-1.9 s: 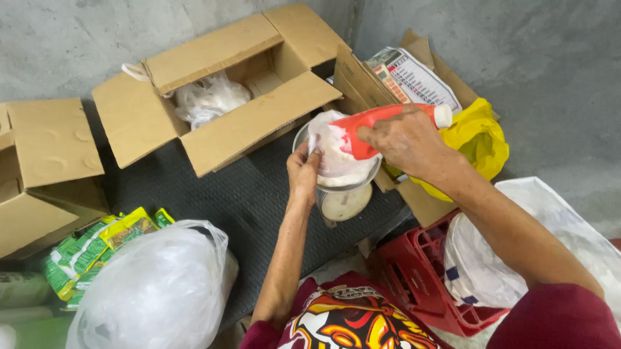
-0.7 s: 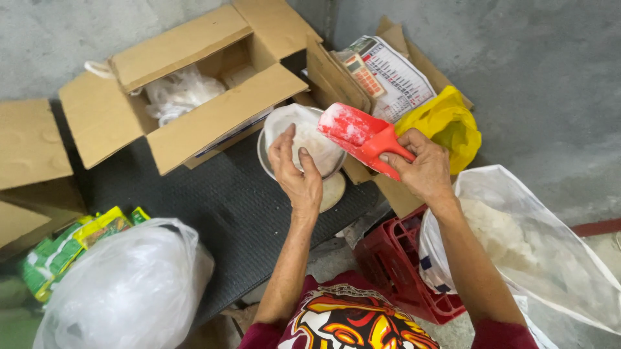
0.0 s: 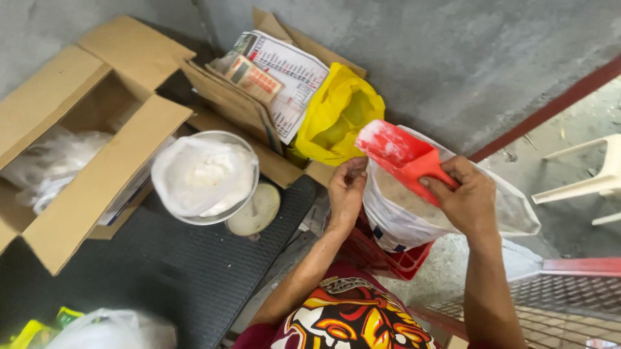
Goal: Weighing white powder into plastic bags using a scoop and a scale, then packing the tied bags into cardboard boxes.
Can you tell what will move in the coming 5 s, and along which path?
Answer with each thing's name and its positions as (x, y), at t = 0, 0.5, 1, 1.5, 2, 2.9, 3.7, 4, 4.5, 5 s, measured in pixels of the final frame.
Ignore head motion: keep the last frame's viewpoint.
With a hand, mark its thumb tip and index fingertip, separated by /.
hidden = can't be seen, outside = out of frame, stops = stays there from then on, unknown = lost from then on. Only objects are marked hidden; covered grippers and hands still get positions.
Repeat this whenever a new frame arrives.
red plastic scoop: (402, 157) (432, 186) (412, 177) (408, 189) (378, 196) stops
small plastic bag of white powder: (202, 176) (202, 176) (202, 176) (202, 176) (202, 176) (195, 180) (192, 169) (200, 175) (226, 186) (178, 158)
large white sack of powder: (437, 199) (442, 191) (455, 183) (446, 188) (367, 177) stops
left hand: (364, 176)/(363, 162) (387, 177)/(391, 156) (389, 175)/(397, 152) (365, 179)/(366, 160) (269, 200)/(265, 181) (163, 193)/(116, 199) (155, 191)/(149, 181) (178, 211)/(174, 202) (194, 222)/(184, 209) (155, 189)/(153, 174)
right hand: (425, 179)/(439, 172) (441, 194)/(451, 169) (431, 181)/(430, 169) (394, 166)/(390, 158) (287, 181)/(283, 177) (210, 155)/(212, 149) (192, 125)/(186, 124) (204, 138)/(199, 138) (245, 156)/(234, 155) (174, 119)/(165, 118)

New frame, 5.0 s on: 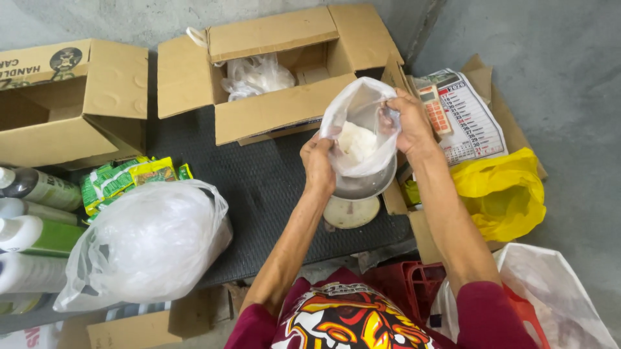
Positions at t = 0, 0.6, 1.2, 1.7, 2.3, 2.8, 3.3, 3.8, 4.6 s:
small plastic bag of white powder: (360, 131) (363, 144) (364, 152) (356, 148) (370, 151) (370, 144) (366, 151) (358, 148) (361, 150)
left hand: (331, 141)/(339, 130) (336, 155)/(344, 148) (346, 133)/(328, 125) (325, 126)/(329, 125) (341, 137)/(345, 137) (344, 125)/(346, 122) (316, 137)/(324, 128) (327, 157)/(319, 148) (327, 142)/(331, 138)
right hand: (389, 102)/(384, 97) (388, 115)/(384, 111) (384, 139)/(379, 138) (384, 117)/(379, 111) (398, 119)/(395, 115) (399, 121)/(394, 119) (409, 121)/(405, 124) (401, 115)/(392, 115) (369, 168)/(367, 139)

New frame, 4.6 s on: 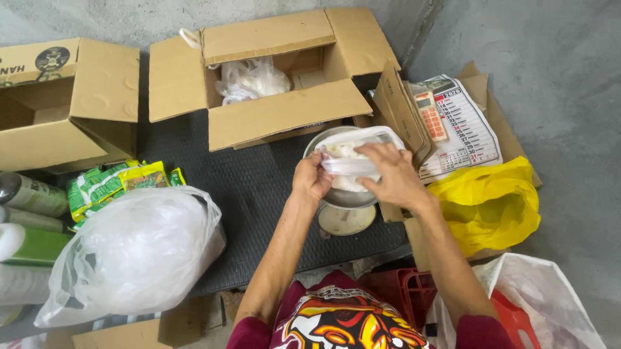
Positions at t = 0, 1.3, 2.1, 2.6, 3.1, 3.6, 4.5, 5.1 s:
red plastic scoop: (512, 318) (512, 318) (512, 318) (512, 318) (502, 306) (512, 310) (496, 316) (492, 313)
small plastic bag of white powder: (353, 160) (332, 157) (349, 154) stops
large white sack of powder: (529, 303) (529, 303) (529, 303) (529, 303) outside outside outside outside
left hand: (319, 151)/(323, 147) (309, 130)/(305, 129) (368, 191)/(370, 169) (499, 271)/(505, 252) (488, 294)/(495, 263) (484, 292)/(492, 271) (488, 295)/(505, 275) (494, 296)/(511, 280)
right hand: (360, 181)/(358, 152) (341, 166)/(344, 142) (381, 210)/(385, 178) (507, 288)/(525, 259) (526, 327)/(547, 321) (534, 332)/(548, 317) (519, 342)/(531, 331) (511, 338)/(526, 326)

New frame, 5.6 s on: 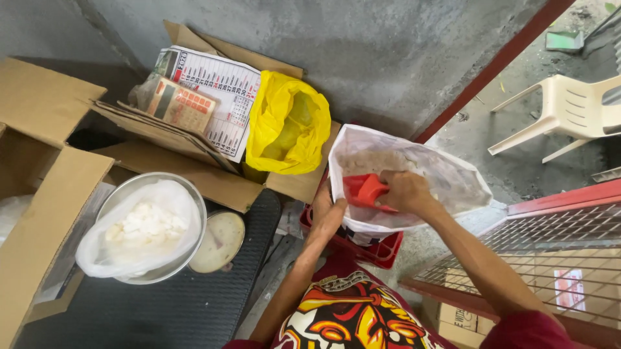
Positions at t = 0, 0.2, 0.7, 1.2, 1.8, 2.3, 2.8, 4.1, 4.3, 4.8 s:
red plastic scoop: (367, 191) (367, 184) (382, 165) (366, 168) (359, 182) (363, 183) (366, 174) (390, 149) (379, 152) (298, 174)
large white sack of powder: (404, 182) (402, 183) (407, 188) (405, 185) (403, 188) (404, 187) (406, 184) (404, 177) (391, 176) (391, 176)
left hand: (341, 199)/(342, 177) (339, 200)/(335, 174) (340, 204)/(339, 177) (339, 202)/(338, 179) (337, 200)/(331, 172) (334, 184)/(323, 158) (336, 183)/(329, 168) (336, 181)/(319, 163) (326, 190)/(317, 172) (242, 233)/(226, 212)
right hand: (378, 201)/(383, 182) (376, 196)/(384, 178) (389, 164)/(390, 159) (373, 179)/(366, 168) (364, 195)/(373, 176) (376, 201)/(390, 189) (382, 196)/(391, 189) (407, 185)/(415, 173) (395, 189)/(405, 180) (309, 218)/(315, 204)

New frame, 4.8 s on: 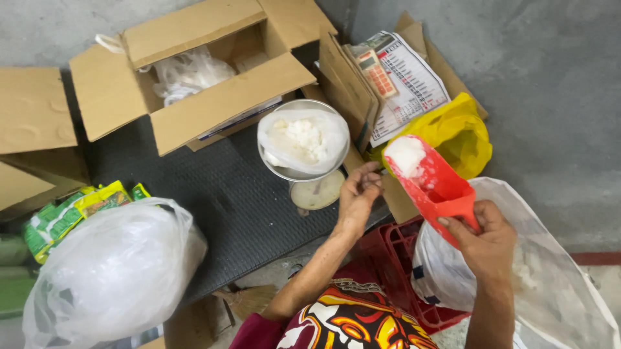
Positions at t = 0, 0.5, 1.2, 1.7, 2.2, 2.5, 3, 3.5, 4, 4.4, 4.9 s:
red plastic scoop: (431, 185) (325, 145) (311, 126) (296, 119) (310, 125) (308, 123) (304, 131) (309, 137) (316, 134) (336, 136) (412, 151)
small plastic bag of white powder: (303, 141) (303, 141) (291, 141) (290, 140) (288, 137) (288, 135) (287, 136) (296, 136) (293, 135) (293, 132) (298, 126)
left hand: (377, 189)/(378, 165) (271, 149)/(262, 131) (268, 146)/(258, 136) (263, 147)/(260, 131) (261, 149)/(263, 132) (262, 148)/(263, 133) (264, 148)/(265, 136) (275, 150)/(274, 141) (274, 147)/(268, 133) (274, 149)/(255, 127) (358, 171)/(362, 155)
right hand: (445, 218)/(461, 211) (344, 168)/(357, 154) (325, 136)/(319, 131) (314, 136)/(304, 131) (320, 138)/(312, 129) (323, 139)/(315, 133) (319, 151)/(331, 131) (326, 160)/(333, 139) (331, 159)/(345, 143) (350, 165)/(366, 148) (423, 185)/(446, 182)

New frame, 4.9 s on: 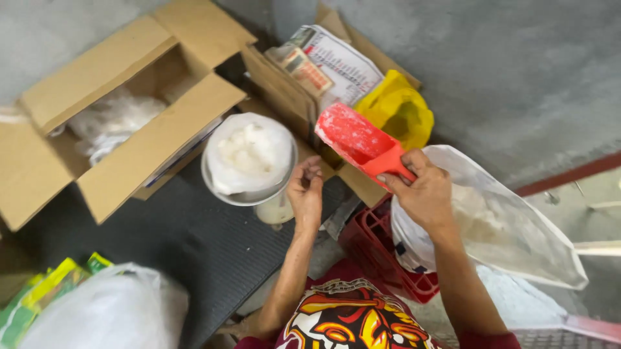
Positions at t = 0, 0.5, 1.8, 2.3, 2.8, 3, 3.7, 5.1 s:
red plastic scoop: (362, 144) (477, 201) (427, 210) stops
small plastic bag of white powder: (248, 154) (248, 154) (248, 154) (239, 150) (236, 143) (236, 139) (223, 144) (238, 145)
large white sack of powder: (480, 221) (466, 210) (402, 164) stops
left hand: (319, 177)/(318, 160) (419, 188)/(407, 164) (277, 185)/(268, 172) (217, 160)/(201, 153) (196, 156)/(199, 142) (196, 150)/(197, 135) (176, 162)/(177, 149) (203, 148)/(207, 139)
right hand: (382, 175)/(402, 165) (492, 221)/(513, 211) (295, 156)/(299, 132) (251, 126)/(253, 113) (253, 104)/(246, 100) (255, 103)/(248, 99) (262, 98)/(248, 89) (247, 112)/(239, 107)

